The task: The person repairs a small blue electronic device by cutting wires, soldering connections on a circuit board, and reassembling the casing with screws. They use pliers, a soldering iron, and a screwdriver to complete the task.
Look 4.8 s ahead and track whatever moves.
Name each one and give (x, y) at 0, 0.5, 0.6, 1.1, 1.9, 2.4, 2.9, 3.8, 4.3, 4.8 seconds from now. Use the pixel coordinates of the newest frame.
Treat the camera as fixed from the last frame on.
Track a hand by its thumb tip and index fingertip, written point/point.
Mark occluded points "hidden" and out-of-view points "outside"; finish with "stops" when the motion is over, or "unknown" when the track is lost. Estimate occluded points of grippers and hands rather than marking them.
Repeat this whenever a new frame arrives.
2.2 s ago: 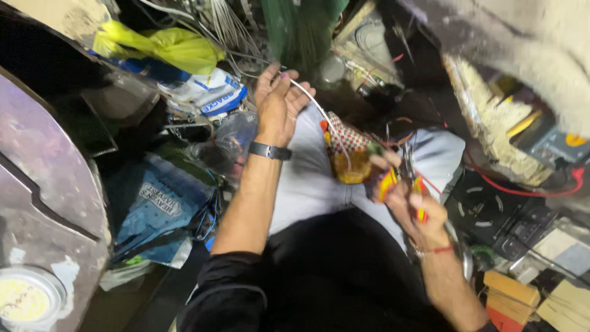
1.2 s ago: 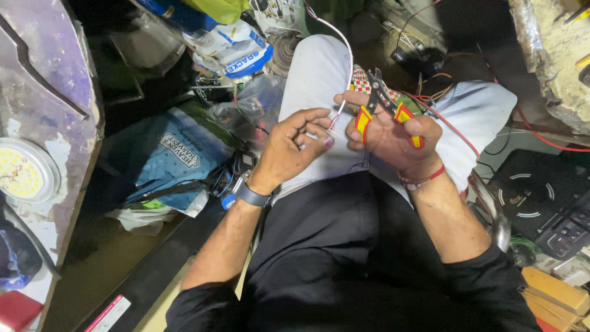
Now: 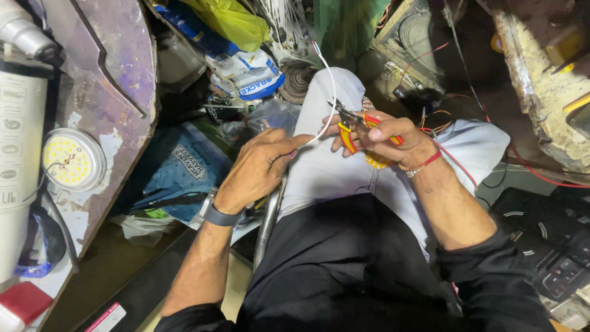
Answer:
white cable piece: (334, 92) (310, 92) (308, 97) (300, 102) (313, 112) (308, 84) (381, 60) (438, 31) (429, 68) (466, 36)
red and yellow wire stripper: (353, 123) (329, 115) (330, 114) (322, 123) (379, 133) outside hidden hidden hidden hidden
left hand: (290, 156)/(309, 138) (253, 160)/(286, 142) (264, 156)/(277, 139) (288, 123)/(292, 119) (275, 72)/(290, 74) (305, 27)/(315, 32) outside (453, 80)/(465, 42) (428, 103)/(430, 91) (426, 91)/(448, 53)
right hand: (369, 133)/(317, 119) (357, 132)/(296, 120) (353, 136)/(298, 121) (334, 148)/(289, 126) (401, 162)/(357, 132) outside outside (430, 135)/(431, 131) (415, 128)/(412, 116) (413, 112)/(402, 112)

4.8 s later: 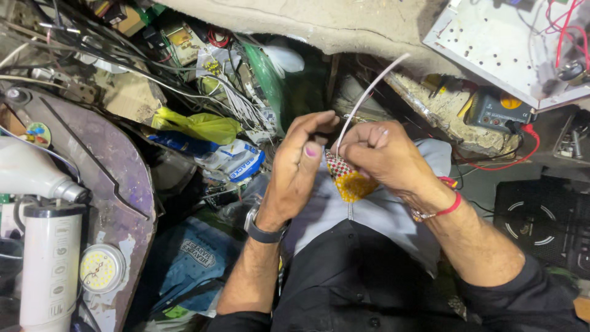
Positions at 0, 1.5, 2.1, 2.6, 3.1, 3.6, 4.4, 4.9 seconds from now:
white cable piece: (364, 94) hidden outside stops
red and yellow wire stripper: hidden outside outside outside outside (530, 153) (507, 167) outside
short thin red wire: hidden (428, 147) (386, 104) (458, 62) (481, 67) (507, 74) (551, 107) (567, 120)
white metal chassis with circuit board: (521, 32) (521, 32) (521, 32) (521, 32) outside outside stops
left hand: (327, 142)/(333, 117) outside (388, 119)/(394, 107) (440, 69)/(445, 56) (403, 3)/outside (485, 72)/(489, 53) (536, 114)/(540, 101) (541, 125)/(546, 112)
right hand: (344, 154)/(338, 156) (402, 194)/(394, 192) outside outside outside (486, 190)/(552, 103) (478, 198)/(518, 141) outside

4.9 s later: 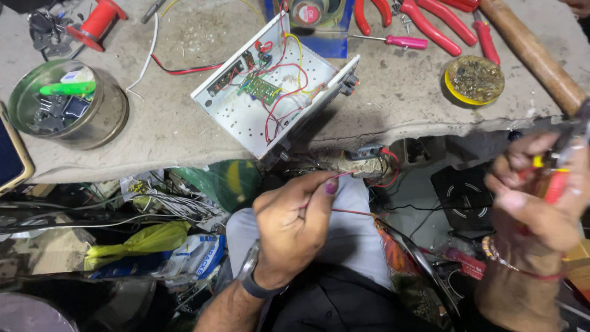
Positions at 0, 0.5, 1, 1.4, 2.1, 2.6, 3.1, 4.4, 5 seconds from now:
red and yellow wire stripper: (556, 166) outside stops
short thin red wire: (341, 173) (462, 110) hidden hidden hidden hidden hidden hidden hidden
grey soldering iron: (527, 152) (527, 152) (527, 152) (558, 154) outside outside outside outside outside
left hand: (329, 182)/(329, 172) (444, 117)/(449, 107) (466, 70)/(469, 62) (469, 71)/(468, 68) (471, 72)/(463, 71) (466, 73)/(463, 69) (466, 73)/(463, 67) (461, 79)/(465, 67) (489, 63)/(489, 54)
right hand: (513, 190)/(545, 152) (459, 29)/outside (534, 183)/(494, 174) (569, 177)/(550, 169) outside outside outside outside outside

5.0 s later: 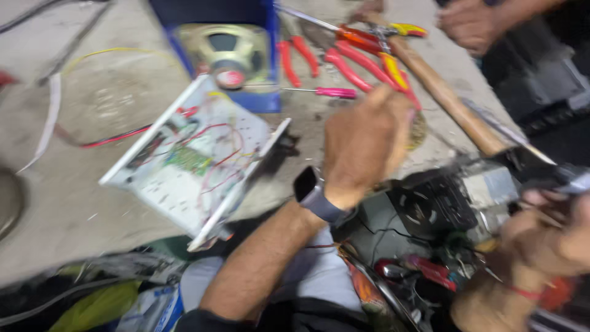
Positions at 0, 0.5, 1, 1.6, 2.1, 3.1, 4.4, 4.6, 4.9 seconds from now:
grey soldering iron: (570, 180) (420, 94) (312, 123) (266, 124) (239, 138) (248, 122) (252, 128) (253, 131) (259, 133)
left hand: (412, 118)/(410, 109) (147, 120)/(138, 121) (171, 123)/(166, 124) (176, 130)/(170, 122) (175, 129)/(172, 121) (173, 131)/(176, 128) (177, 127)/(181, 124) (177, 129)/(182, 124) (175, 124)/(181, 122)
right hand: (575, 200)/(559, 199) (456, 141)/(446, 135) (342, 127)/(354, 109) (295, 128)/(318, 113) (279, 138)/(300, 117) (291, 122)/(314, 110) (308, 121)/(339, 104) (307, 123)/(337, 110) (311, 134)/(337, 114)

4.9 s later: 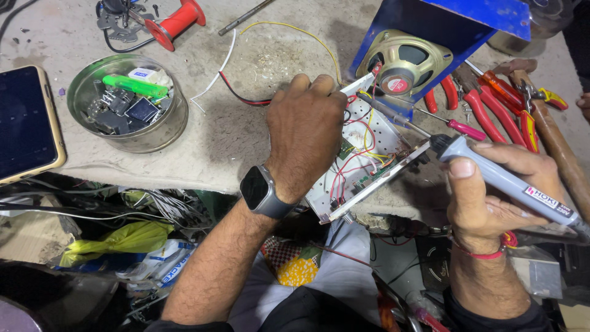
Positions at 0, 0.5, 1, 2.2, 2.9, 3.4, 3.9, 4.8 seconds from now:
short thin red wire: hidden hidden hidden hidden (285, 145) (311, 191) (336, 190) (385, 188)
white metal chassis with circuit board: (355, 150) (355, 150) (355, 150) (355, 150) (342, 153) (354, 163) (361, 159) (362, 158)
grey soldering iron: (463, 155) (497, 163) (531, 179) outside (540, 270) stops
left hand: (331, 113)/(335, 113) (330, 114)/(335, 111) (330, 112)/(333, 114) (246, 200)/(256, 178) (268, 167)/(286, 154) (305, 218)/(319, 202) (349, 218)/(366, 203) (366, 205)/(374, 185)
right hand: (461, 167)/(488, 158) (501, 173)/(519, 159) (541, 195)/(549, 176) outside (476, 240)/(456, 238) (388, 203)/(407, 161) (404, 213)/(414, 200) (399, 184)/(413, 186)

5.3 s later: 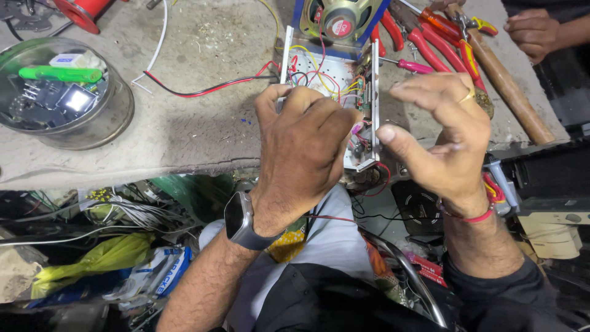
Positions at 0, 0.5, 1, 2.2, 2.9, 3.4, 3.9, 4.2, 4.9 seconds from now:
short thin red wire: (361, 120) (367, 125) (365, 128) (375, 109) hidden hidden hidden (304, 109) (303, 126)
grey soldering iron: (500, 178) (500, 178) (500, 178) (500, 178) (500, 178) (500, 178) (500, 178) (500, 178) (511, 174)
round yellow flux tin: (481, 106) (481, 106) (481, 106) (483, 103) (410, 95) (409, 99) (452, 97) (458, 110) (458, 110)
left hand: (349, 134)/(357, 115) (348, 138)/(363, 121) (343, 141)/(360, 125) (368, 118)/(373, 106) (380, 86)/(373, 77) (383, 86)/(377, 81) (374, 100)/(372, 89) (341, 150)/(348, 127) (335, 161)/(340, 139)
right hand: (380, 133)/(396, 101) (368, 135)/(378, 126) (363, 130)/(375, 127) (445, 114)/(516, 91) (386, 121)/(447, 71) (384, 127)/(439, 83) (412, 120)/(485, 85) (455, 143)/(502, 131) (526, 168)/(510, 162)

